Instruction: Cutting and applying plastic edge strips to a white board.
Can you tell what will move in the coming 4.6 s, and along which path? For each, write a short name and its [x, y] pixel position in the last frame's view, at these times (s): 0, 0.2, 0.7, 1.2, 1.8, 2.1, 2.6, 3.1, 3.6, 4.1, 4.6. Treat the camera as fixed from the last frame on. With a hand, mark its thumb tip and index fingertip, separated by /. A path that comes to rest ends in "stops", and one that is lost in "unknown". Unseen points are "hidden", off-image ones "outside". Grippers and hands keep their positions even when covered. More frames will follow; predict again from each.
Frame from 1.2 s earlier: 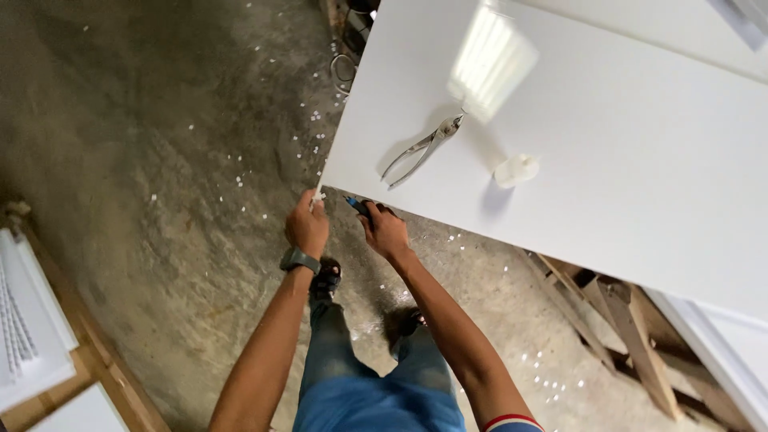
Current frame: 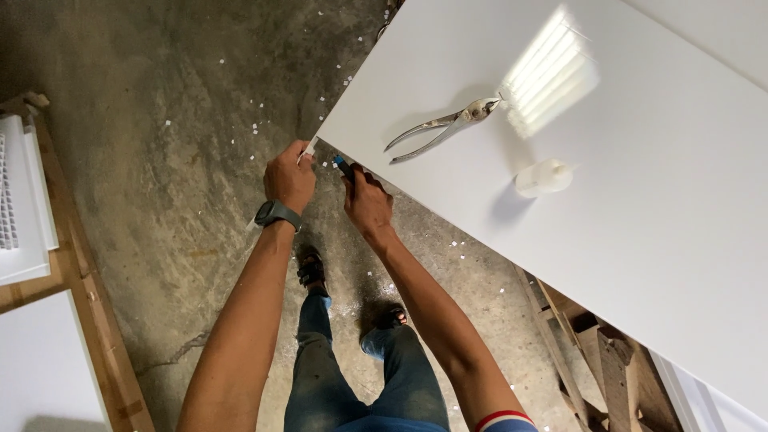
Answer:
blue and black utility knife: [346, 169] [344, 170] [328, 144] [327, 148] [327, 158] [327, 158] [340, 163] [326, 158] [327, 158] [329, 159] [347, 198]
white plastic edge strip: [307, 150] [306, 152] [288, 124] [285, 123] [287, 138] stops
left hand: [306, 156]/[310, 150] [305, 155]/[309, 149] [287, 132]/[290, 124] [280, 135]/[284, 124] [285, 144]/[288, 133] stops
right hand: [346, 181]/[351, 172] [345, 180]/[349, 172] [334, 156]/[339, 147] [335, 161]/[340, 150] [333, 168]/[337, 156] [332, 168]/[334, 159] [343, 166]/[338, 152] [330, 169]/[338, 161] [333, 171]/[340, 160] [333, 170]/[341, 162] [349, 204]/[351, 190]

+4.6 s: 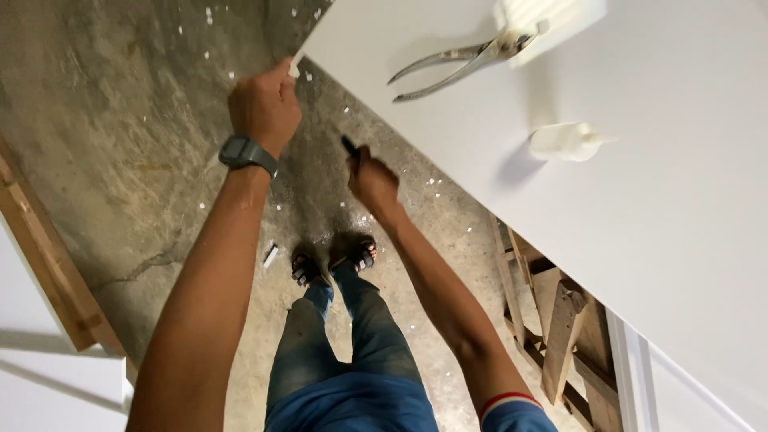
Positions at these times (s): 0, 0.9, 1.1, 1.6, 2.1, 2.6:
blue and black utility knife: [352, 149] [453, 59] stops
white plastic edge strip: [294, 67] [324, 118] [327, 117] [326, 115] [235, 85] [260, 51]
left hand: [288, 77]/[290, 59] [328, 122]/[329, 102] [335, 125]/[331, 104] [324, 120]/[329, 108] [314, 111]/[319, 112] [302, 103]/[313, 112]
right hand: [350, 155]/[352, 140] [350, 111]/[351, 64] [343, 120]/[334, 97] [341, 111]/[335, 104] [335, 110]/[330, 105] [338, 116]/[328, 108]

